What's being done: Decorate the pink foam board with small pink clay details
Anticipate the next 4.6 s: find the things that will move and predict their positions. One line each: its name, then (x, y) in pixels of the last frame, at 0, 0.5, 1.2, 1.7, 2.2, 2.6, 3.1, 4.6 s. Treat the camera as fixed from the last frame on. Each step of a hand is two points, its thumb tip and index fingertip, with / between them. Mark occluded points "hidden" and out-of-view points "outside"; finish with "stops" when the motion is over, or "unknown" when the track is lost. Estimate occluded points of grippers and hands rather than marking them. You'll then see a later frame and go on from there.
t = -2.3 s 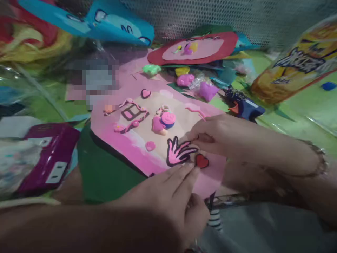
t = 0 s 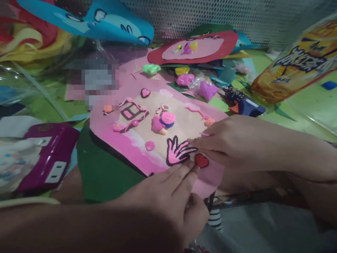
right hand: (207, 148)/(197, 150) (202, 145)/(204, 150) (211, 140)/(212, 145) (208, 142)/(214, 147) (208, 140)/(211, 145) (199, 141)/(206, 144) (195, 141)/(196, 145) (198, 146)/(198, 151)

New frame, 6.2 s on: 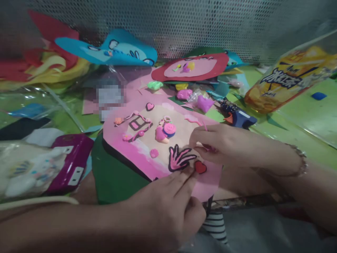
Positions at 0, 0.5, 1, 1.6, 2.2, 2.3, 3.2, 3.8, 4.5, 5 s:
thin pink sculpting stick: (205, 129) (206, 125) (208, 126) (204, 138) (204, 132) (204, 133) (204, 128) (202, 128) (201, 127) (200, 131)
right hand: (198, 147)/(197, 152) (192, 144)/(194, 149) (202, 143)/(196, 151) (204, 156)/(204, 164) (206, 151)/(204, 160) (205, 153)/(203, 162) (196, 146)/(194, 153) (194, 148)/(197, 151) (193, 147)/(195, 154) (195, 148)/(194, 151)

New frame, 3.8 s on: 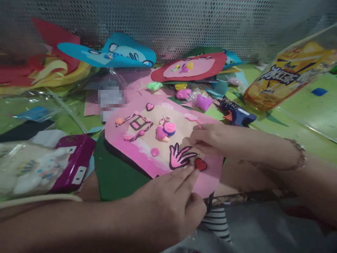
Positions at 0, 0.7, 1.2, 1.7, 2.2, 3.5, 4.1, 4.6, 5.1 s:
thin pink sculpting stick: (200, 126) (199, 125) (198, 129) (199, 126) (196, 129) (194, 132) hidden hidden hidden
right hand: (193, 146)/(196, 149) (192, 145)/(194, 152) (194, 147)/(194, 150) (191, 145)/(194, 149) (192, 147)/(193, 151) (195, 148)/(195, 155) (194, 142)/(189, 146) (191, 149)/(184, 153) (192, 150)/(191, 152)

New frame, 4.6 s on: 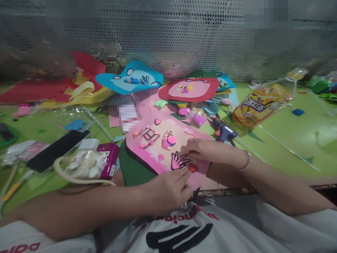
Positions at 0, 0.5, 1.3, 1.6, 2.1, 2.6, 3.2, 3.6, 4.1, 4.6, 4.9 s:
right hand: (186, 156)/(182, 159) (187, 158)/(187, 159) (190, 155)/(187, 159) (190, 154)/(188, 159) (189, 154)/(187, 159) (187, 157)/(188, 158) (188, 154)/(186, 156) (187, 157)/(185, 157) (190, 156)/(191, 158) (188, 158)/(187, 158) (187, 156)/(188, 156)

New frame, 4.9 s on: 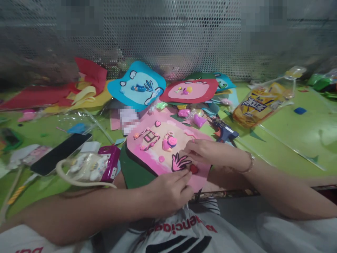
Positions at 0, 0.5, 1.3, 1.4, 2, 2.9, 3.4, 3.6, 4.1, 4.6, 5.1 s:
small clear bag of black clay: hidden (181, 187) (173, 170) (173, 171) (174, 174) (175, 177) (177, 183) (180, 194) stops
left hand: (184, 194)/(188, 191) (190, 185)/(194, 184) (182, 160)/(186, 161) (182, 161)/(186, 162) (189, 172)/(190, 180) (193, 179)/(185, 195) (199, 194)/(187, 205) (198, 207)/(187, 213) (198, 206)/(185, 214) (202, 208)/(188, 213) (201, 206)/(190, 208)
right hand: (188, 157)/(189, 157) (190, 153)/(185, 157) (187, 151)/(183, 152) (187, 153)/(184, 155) (185, 165)/(180, 169) (185, 172)/(183, 173) (183, 182)/(178, 187) (185, 194)/(185, 199) (193, 191)/(186, 197) (193, 199)/(192, 199) (193, 192)/(196, 195)

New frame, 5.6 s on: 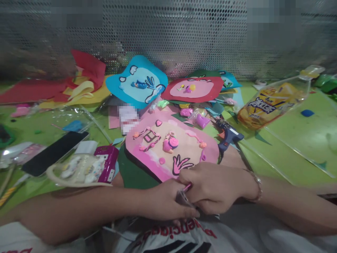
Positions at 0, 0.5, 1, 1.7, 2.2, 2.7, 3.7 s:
small clear bag of black clay: (183, 199) (184, 201) (184, 199) (191, 198) (186, 179) (187, 181) (180, 184)
thin pink sculpting stick: (187, 188) (185, 190) (193, 183) hidden hidden hidden hidden
left hand: (203, 217)/(189, 215) (201, 217)/(192, 216) (204, 216)/(200, 215) (194, 180)/(201, 198) (186, 165)/(192, 174) (186, 167)/(189, 168) (184, 168)/(186, 173)
right hand: (195, 204)/(193, 203) (193, 209)/(191, 202) (195, 217)/(192, 201) (194, 179)/(191, 183) (191, 152)/(200, 161) (188, 164)/(184, 161) (190, 168)/(186, 168)

